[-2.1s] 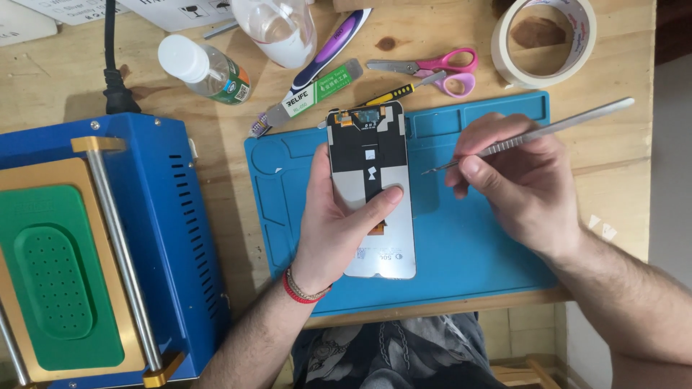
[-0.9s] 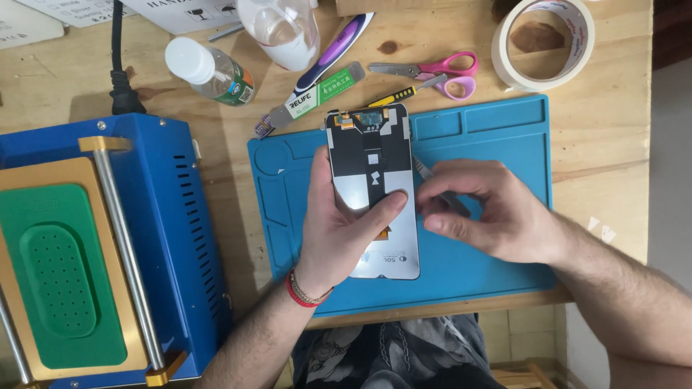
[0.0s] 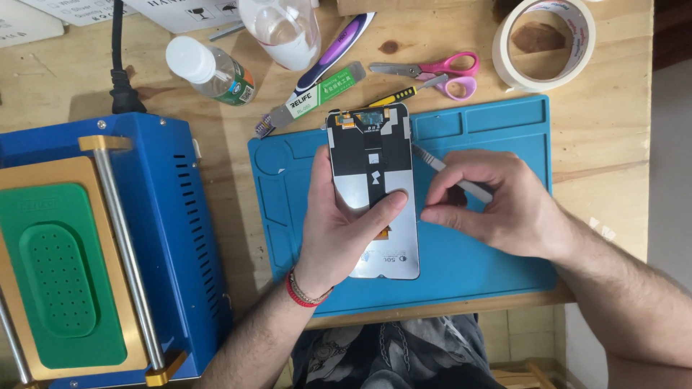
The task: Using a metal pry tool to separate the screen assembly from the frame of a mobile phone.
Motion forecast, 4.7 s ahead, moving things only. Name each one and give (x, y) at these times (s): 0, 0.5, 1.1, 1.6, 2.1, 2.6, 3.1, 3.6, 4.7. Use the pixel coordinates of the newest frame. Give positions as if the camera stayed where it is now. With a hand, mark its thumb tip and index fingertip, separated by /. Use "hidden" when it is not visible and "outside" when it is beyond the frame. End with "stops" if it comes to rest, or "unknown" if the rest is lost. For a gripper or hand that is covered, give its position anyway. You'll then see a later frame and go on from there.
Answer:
phone screen assembly: (373, 192) (373, 190) (376, 193) (374, 192) (375, 193) (383, 204) (371, 216) (370, 215) (386, 230)
metal scalpel pry tool: (460, 178) (452, 203) (456, 187) (451, 136) (513, 200) (556, 149) (474, 245) (459, 253) (538, 173)
left hand: (402, 195)/(373, 153) (406, 195)/(367, 164) (406, 193)/(377, 153) (404, 194)/(372, 157) (403, 197)/(373, 153) (400, 201)/(385, 148) (383, 183)/(357, 154) (387, 187)/(362, 151) (414, 216)/(392, 169)
right hand: (424, 219)/(430, 208) (418, 225)/(420, 226) (427, 208)/(438, 215) (431, 189)/(435, 180) (509, 251)/(507, 221) (512, 147)/(494, 131) (445, 222)/(458, 224) (429, 226)/(431, 225) (484, 182)/(474, 168)

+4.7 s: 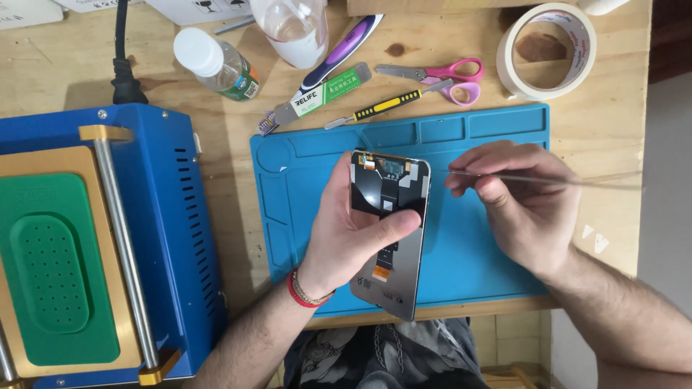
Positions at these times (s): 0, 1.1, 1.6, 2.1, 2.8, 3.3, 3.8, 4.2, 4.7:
phone screen assembly: (388, 232) (412, 246) (422, 253) (426, 252) (424, 252) stops
metal scalpel pry tool: (541, 180) (490, 202) (486, 204) (484, 206) (470, 248) (471, 250) (468, 234) (463, 229) (470, 216)
left hand: (417, 219)/(395, 171) (451, 257)/(424, 155) (451, 280)/(439, 159) (437, 261)/(434, 159) (444, 261)/(454, 194) (444, 259)/(455, 194) (434, 250)/(444, 192) (433, 245)/(446, 192) (426, 233)/(441, 190)
right hand: (487, 187)/(477, 173) (438, 247)/(429, 223) (441, 265)/(428, 212) (437, 260)/(433, 214) (426, 290)/(438, 249) (425, 288)/(441, 251) (423, 277)/(440, 246) (421, 272)/(440, 246) (429, 262)/(449, 242)

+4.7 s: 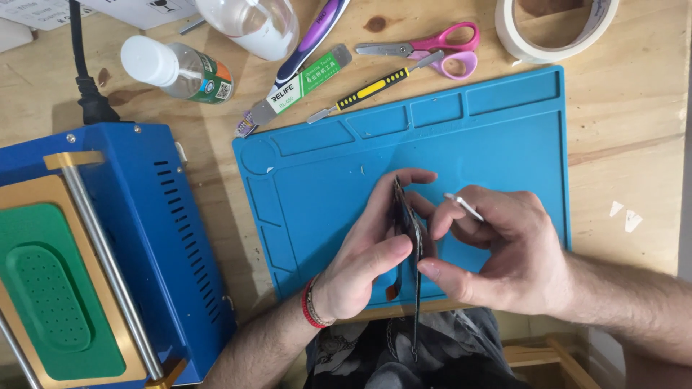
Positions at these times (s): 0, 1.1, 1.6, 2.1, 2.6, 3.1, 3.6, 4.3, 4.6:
phone screen assembly: (411, 252) (408, 257) (408, 260) (406, 258) (404, 245) (364, 230) (384, 241) (392, 248) (391, 249)
metal scalpel pry tool: (467, 210) (473, 203) (469, 200) (462, 196) (487, 147) (527, 128) (534, 141) stops
left hand: (407, 242)/(434, 181) (445, 275)/(428, 173) (428, 266)/(426, 173) (423, 262)/(422, 171) (428, 226)/(391, 177) (379, 190)/(382, 185) (412, 206)/(413, 205) (413, 206)/(418, 190) (412, 205)/(418, 187)
right hand: (424, 263)/(445, 240) (438, 254)/(434, 220) (435, 255)/(434, 222) (433, 249)/(431, 219) (480, 171)/(449, 187) (467, 160)/(455, 146) (454, 191)/(459, 170) (453, 182)/(463, 165) (452, 181)/(462, 164)

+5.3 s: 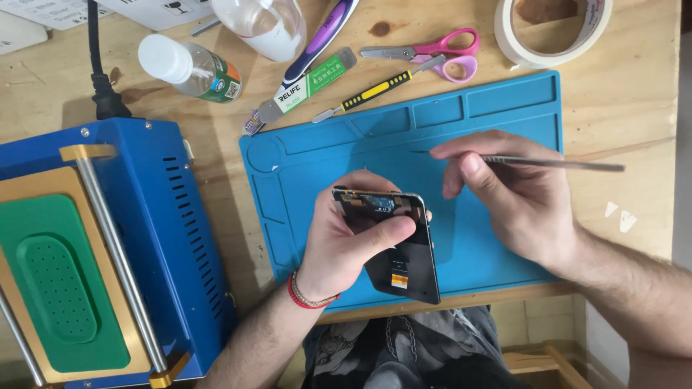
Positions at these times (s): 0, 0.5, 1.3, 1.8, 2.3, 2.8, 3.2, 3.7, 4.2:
phone screen assembly: (394, 243) (397, 241) (400, 259) (388, 259) (390, 245) (392, 246) (391, 246) (391, 245) (390, 240)
metal scalpel pry tool: (524, 161) (488, 203) (480, 214) (508, 166) (493, 189) (483, 181) (494, 181) (486, 186) (476, 201)
left hand: (410, 224)/(396, 200) (419, 225)/(410, 207) (419, 241)/(410, 213) (401, 248)/(397, 215) (410, 226)/(394, 203) (412, 227)/(396, 201) (413, 226)/(396, 200) (412, 223)/(396, 197) (413, 216)/(390, 198)
right hand: (466, 163)/(438, 157) (441, 221)/(434, 209) (447, 228)/(439, 229) (459, 172)/(457, 174) (447, 193)/(432, 189) (445, 178)/(431, 187) (455, 178)/(435, 188) (437, 196)/(427, 186) (436, 219)/(425, 209)

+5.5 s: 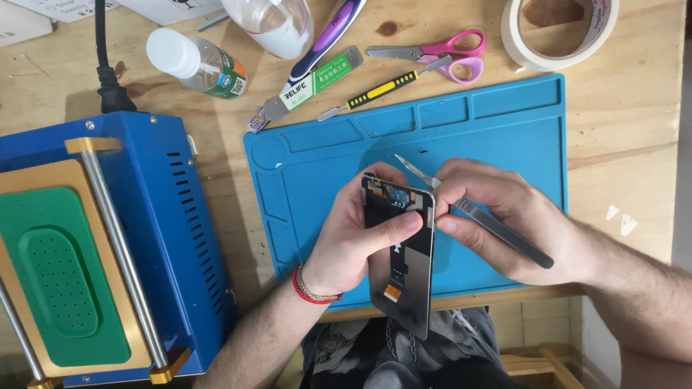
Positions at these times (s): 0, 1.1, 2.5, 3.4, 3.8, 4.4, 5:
phone screen assembly: (398, 252) (390, 255) (396, 241) (392, 241) (391, 239) (394, 242) (384, 230)
metal scalpel pry tool: (474, 211) (479, 181) (480, 201) (488, 186) (474, 208) (479, 197) (547, 162)
left hand: (417, 220)/(405, 195) (407, 227)/(395, 194) (423, 215)/(400, 193) (411, 210)/(392, 186) (412, 207)/(392, 189) (415, 212)/(395, 186) (387, 179)/(379, 169)
right hand: (442, 225)/(434, 223) (446, 185)/(436, 190) (438, 216)/(439, 212) (447, 196)/(437, 196) (435, 221)/(426, 216) (443, 204)/(438, 214) (464, 181)/(440, 172)

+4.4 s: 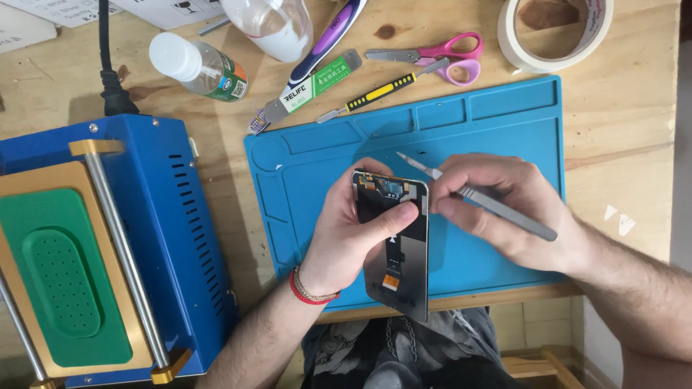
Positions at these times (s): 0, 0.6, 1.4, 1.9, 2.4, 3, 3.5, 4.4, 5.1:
phone screen assembly: (393, 241) (383, 229) (392, 236) (390, 235) (390, 233) stops
metal scalpel pry tool: (476, 196) (542, 160) (526, 140) (533, 150) (512, 146) (507, 146) (505, 143) (503, 144) (496, 151)
left hand: (414, 210)/(394, 186) (386, 179)/(378, 168) (406, 193)/(386, 184) (403, 190)/(384, 181) (404, 190)/(382, 180) (402, 191)/(380, 178) stops
right hand: (440, 203)/(436, 213) (461, 180)/(438, 171) (446, 187)/(445, 184) (471, 177)/(445, 171) (448, 189)/(440, 187) (447, 192)/(440, 188) (447, 189)/(438, 183) (447, 191)/(438, 186) (439, 198)/(429, 199)

